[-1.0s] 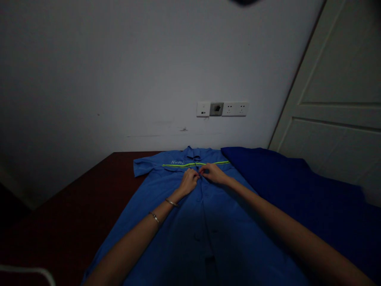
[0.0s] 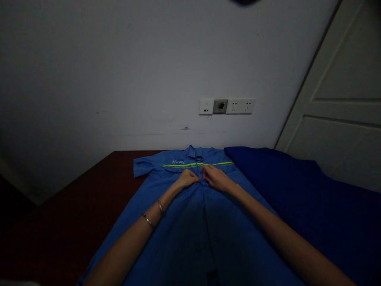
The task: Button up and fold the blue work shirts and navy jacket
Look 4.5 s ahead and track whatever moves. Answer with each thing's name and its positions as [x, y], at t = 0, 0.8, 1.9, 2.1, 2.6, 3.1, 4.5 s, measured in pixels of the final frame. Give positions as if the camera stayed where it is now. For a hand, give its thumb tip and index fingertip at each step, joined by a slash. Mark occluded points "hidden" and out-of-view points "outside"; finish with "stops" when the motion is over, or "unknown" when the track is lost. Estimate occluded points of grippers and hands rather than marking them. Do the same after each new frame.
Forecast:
light blue work shirt with neon stripe: [201, 200] [202, 200] [200, 207] [200, 208] [201, 211] [202, 211] [203, 215]
left hand: [199, 180]/[197, 184] [198, 182]/[198, 183] [198, 199]/[199, 199] [196, 203]/[197, 203] [199, 206]/[199, 203] [202, 206]/[200, 204] [202, 206]/[203, 203]
right hand: [207, 177]/[201, 173] [206, 178]/[209, 171] [207, 204]/[206, 200] [207, 205]/[207, 199] [207, 206]/[207, 202] [209, 209]/[205, 202] [213, 198]/[207, 191]

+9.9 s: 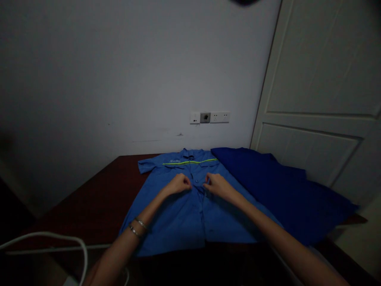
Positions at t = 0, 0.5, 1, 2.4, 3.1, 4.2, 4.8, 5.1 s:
left hand: [190, 188]/[191, 189] [194, 207]/[194, 204] [192, 207]/[196, 207] [198, 194]/[200, 192] [198, 194]/[199, 193] [195, 195]/[198, 196] [198, 190]/[196, 193] [202, 191]/[199, 196]
right hand: [204, 185]/[205, 182] [208, 201]/[208, 202] [201, 204]/[200, 205] [203, 189]/[200, 192] [202, 188]/[200, 193] [203, 193]/[201, 193] stops

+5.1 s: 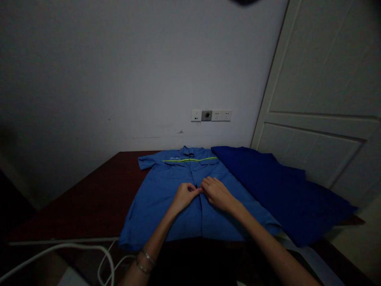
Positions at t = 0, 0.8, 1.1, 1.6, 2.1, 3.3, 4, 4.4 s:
left hand: [201, 188]/[199, 193] [199, 195]/[198, 187] [200, 195]/[200, 194] [200, 194]/[200, 193] [201, 194]/[199, 194] [200, 195]/[200, 197] [199, 200]/[201, 193] [193, 217]/[194, 218]
right hand: [205, 190]/[203, 191] [204, 192]/[202, 192] [203, 190]/[203, 191] [204, 190]/[196, 188] [202, 188]/[199, 180] [201, 192]/[201, 184] [204, 192]/[201, 185] [216, 236]/[208, 225]

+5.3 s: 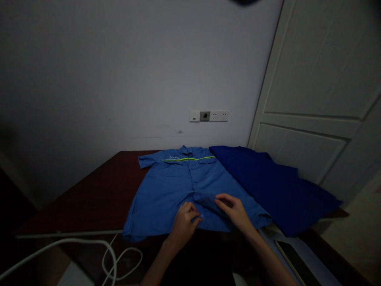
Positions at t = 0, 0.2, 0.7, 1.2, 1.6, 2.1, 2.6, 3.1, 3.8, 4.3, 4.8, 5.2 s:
left hand: [201, 218]/[202, 217] [199, 217]/[202, 217] [198, 208]/[201, 198] [199, 201]/[199, 195] [199, 202]/[199, 195] [197, 202]/[199, 196] [196, 202]/[199, 200] [194, 202]/[197, 201] [198, 200]/[198, 200] [199, 196]/[200, 198] [199, 196]/[199, 197] [198, 196]/[200, 195]
right hand: [215, 200]/[214, 199] [216, 197]/[216, 196] [211, 193]/[208, 193] [204, 192]/[202, 192] [204, 194]/[201, 194] [207, 202]/[198, 198] [203, 198]/[198, 195] [202, 198]/[196, 196] [205, 198]/[198, 197] [205, 200]/[199, 198] [204, 194]/[201, 193] [207, 194]/[203, 194]

